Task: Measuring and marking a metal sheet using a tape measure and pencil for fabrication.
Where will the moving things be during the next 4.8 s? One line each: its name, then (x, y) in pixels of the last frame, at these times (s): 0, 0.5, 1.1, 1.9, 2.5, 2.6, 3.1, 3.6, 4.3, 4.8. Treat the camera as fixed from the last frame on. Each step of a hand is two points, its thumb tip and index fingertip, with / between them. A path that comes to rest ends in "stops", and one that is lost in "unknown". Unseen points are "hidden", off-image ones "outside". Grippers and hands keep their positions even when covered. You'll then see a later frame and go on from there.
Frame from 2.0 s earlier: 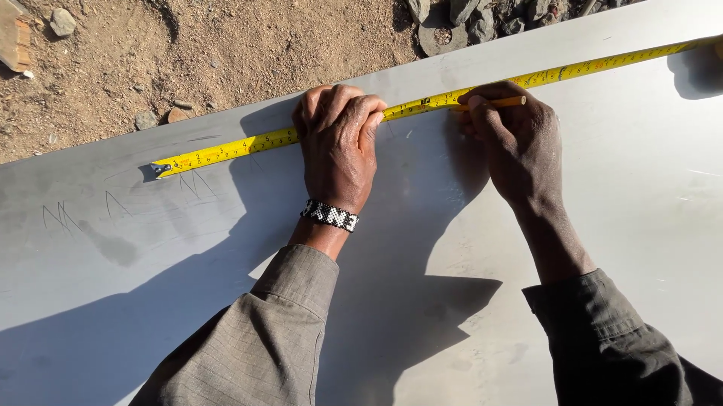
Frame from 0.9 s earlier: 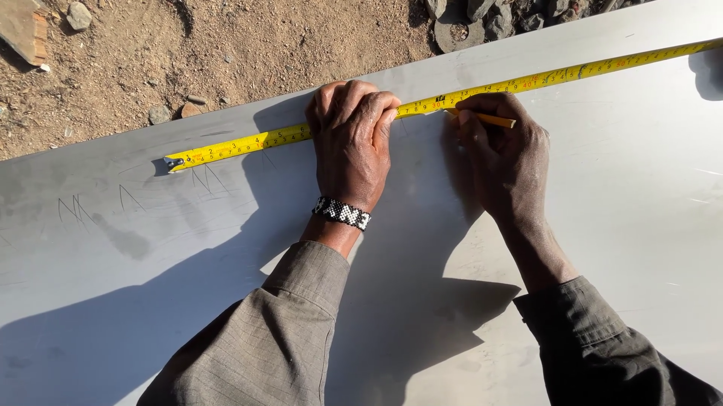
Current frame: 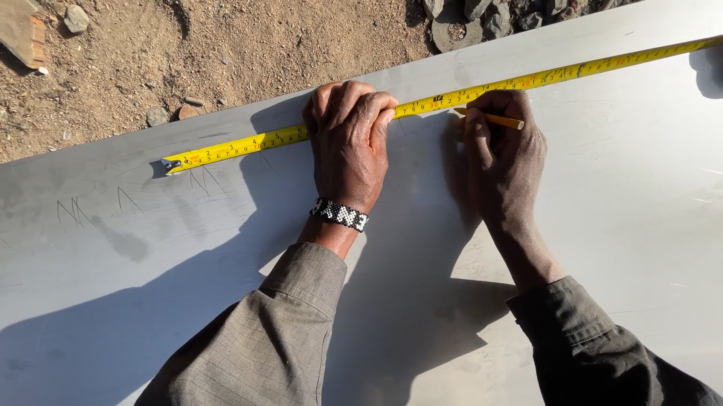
orange pencil: (490, 118) (491, 119) (494, 115) (492, 107) (522, 107) (515, 104) stops
right hand: (480, 115)/(477, 107) (478, 113)/(470, 105) (477, 115)/(471, 106) (471, 108)/(464, 114) (498, 90)/(486, 99) (496, 95)/(487, 99) (497, 99)/(486, 98) (497, 97)/(488, 98) (498, 99)/(486, 98) (491, 97)/(481, 96)

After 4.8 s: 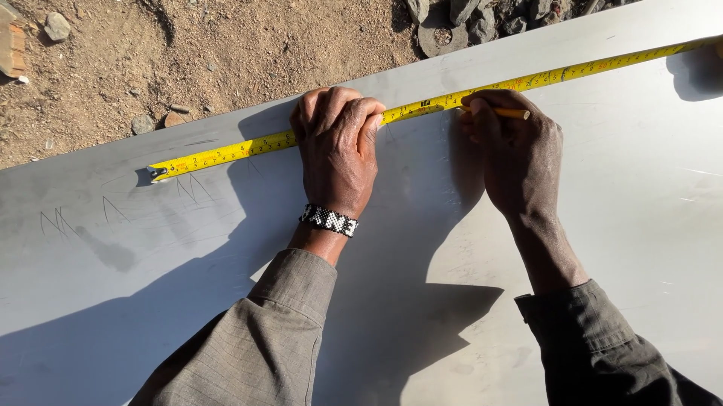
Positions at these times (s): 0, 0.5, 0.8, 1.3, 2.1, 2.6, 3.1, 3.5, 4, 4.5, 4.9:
yellow tape measure with red strap: (442, 101) (442, 102) (443, 101) (442, 99) (427, 128) (379, 169) (370, 164) (366, 152) (368, 148) (368, 142) (364, 140)
orange pencil: (499, 112) (505, 133) (553, 163) (590, 176) (587, 186) (578, 191) (608, 187) (721, 136) (689, 132) (684, 125) (686, 115)
left hand: (378, 110)/(378, 110) (373, 114)/(379, 119) (374, 109)/(380, 115) (377, 106)/(378, 109) (358, 134)/(361, 138) (317, 184)/(318, 183) (293, 173)/(313, 180) (300, 177)/(308, 160) (325, 174)/(316, 167) (312, 188)/(319, 162) (304, 181)/(317, 157)
right hand: (477, 102)/(468, 101) (499, 149)/(479, 171) (541, 152)/(505, 150) (554, 179)/(542, 176) (555, 201)/(547, 195) (548, 208)/(546, 200) (563, 208)/(563, 192) (626, 157)/(657, 124) (626, 157)/(652, 102) (628, 150)/(645, 94) (621, 154)/(648, 82)

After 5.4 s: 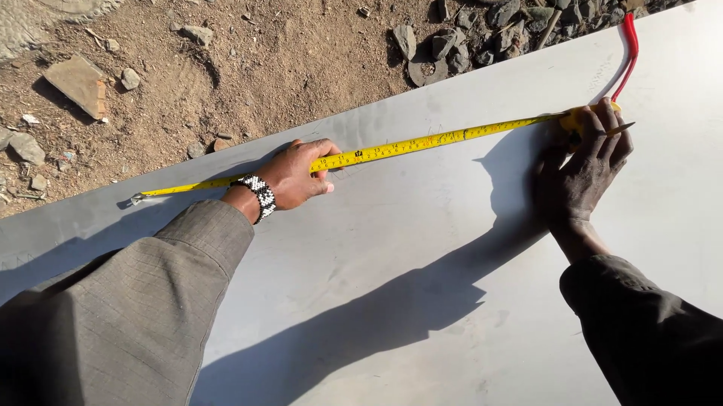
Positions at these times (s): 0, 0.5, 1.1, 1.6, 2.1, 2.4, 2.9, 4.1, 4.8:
left hand: (327, 187)/(339, 164) (329, 188)/(337, 168) (331, 187)/(338, 166) (330, 188)/(338, 165) (331, 189)/(336, 166) (330, 188)/(338, 165) (330, 188)/(339, 169) (336, 162)/(336, 170) (344, 152)/(328, 179)
right hand: (566, 146)/(576, 114) (568, 151)/(576, 124) (568, 154)/(580, 121) (568, 158)/(579, 124) (567, 162)/(578, 124) stops

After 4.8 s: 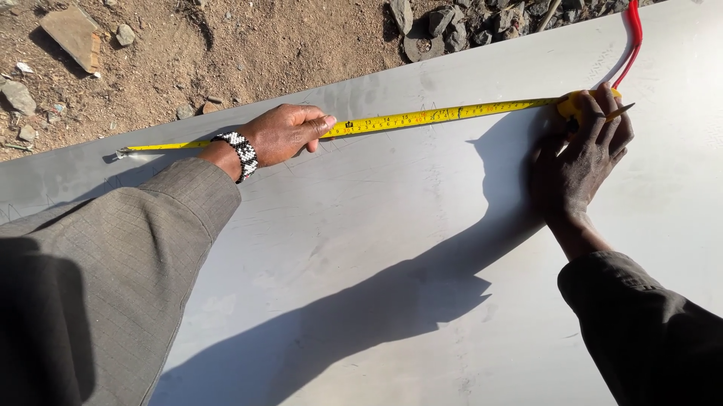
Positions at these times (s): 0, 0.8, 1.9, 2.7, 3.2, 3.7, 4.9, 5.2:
yellow tape measure with red strap: (368, 125) (368, 125) (370, 125) (368, 125) (368, 126) (359, 126) (211, 294) (221, 291)
orange pencil: (606, 117) (604, 119) (608, 118) (605, 121) (605, 123) (590, 118) outside outside
left hand: (332, 119)/(316, 147) (326, 131)/(330, 138) (327, 131)/(330, 138) (326, 132)/(329, 138) (326, 132)/(326, 139) (320, 132)/(320, 139) (144, 312)/(94, 292) (171, 317)/(125, 271)
right hand: (561, 144)/(571, 102) (562, 144)/(570, 105) (563, 144)/(572, 105) (562, 146)/(569, 108) (557, 144)/(569, 109) (555, 150)/(562, 107) outside outside

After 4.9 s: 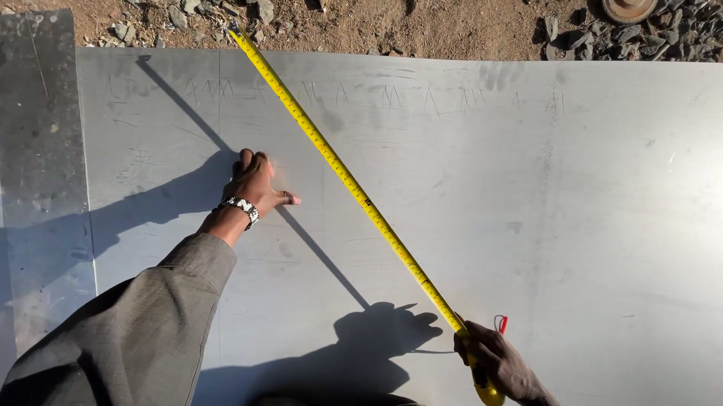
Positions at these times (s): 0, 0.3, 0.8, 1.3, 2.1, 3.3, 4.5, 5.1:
yellow tape measure with red strap: (364, 201) (369, 202) (347, 121) (335, 124) (340, 86) (341, 83) (416, 73) (422, 69)
orange pencil: (463, 326) (454, 328) (488, 187) (484, 181) (493, 180) (493, 178) (507, 173) (513, 171)
left hand: (300, 204)/(267, 177) (310, 219)/(284, 172) (309, 215)/(279, 168) (309, 216)/(279, 166) (311, 219)/(280, 166) stops
right hand: (463, 337)/(464, 355) (447, 335)/(456, 359) (482, 224)/(479, 205) (470, 200)/(469, 194) (476, 196)/(479, 201) (477, 196)/(484, 201) (493, 185)/(491, 201) (497, 181)/(491, 194)

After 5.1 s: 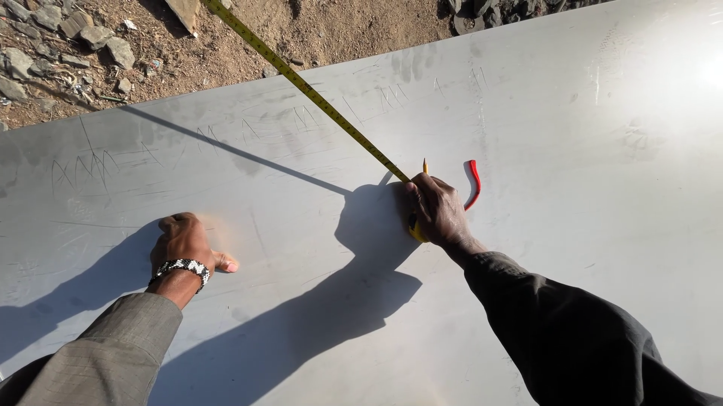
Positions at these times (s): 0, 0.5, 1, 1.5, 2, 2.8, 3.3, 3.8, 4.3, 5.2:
yellow tape measure with red strap: (303, 86) (308, 86) stops

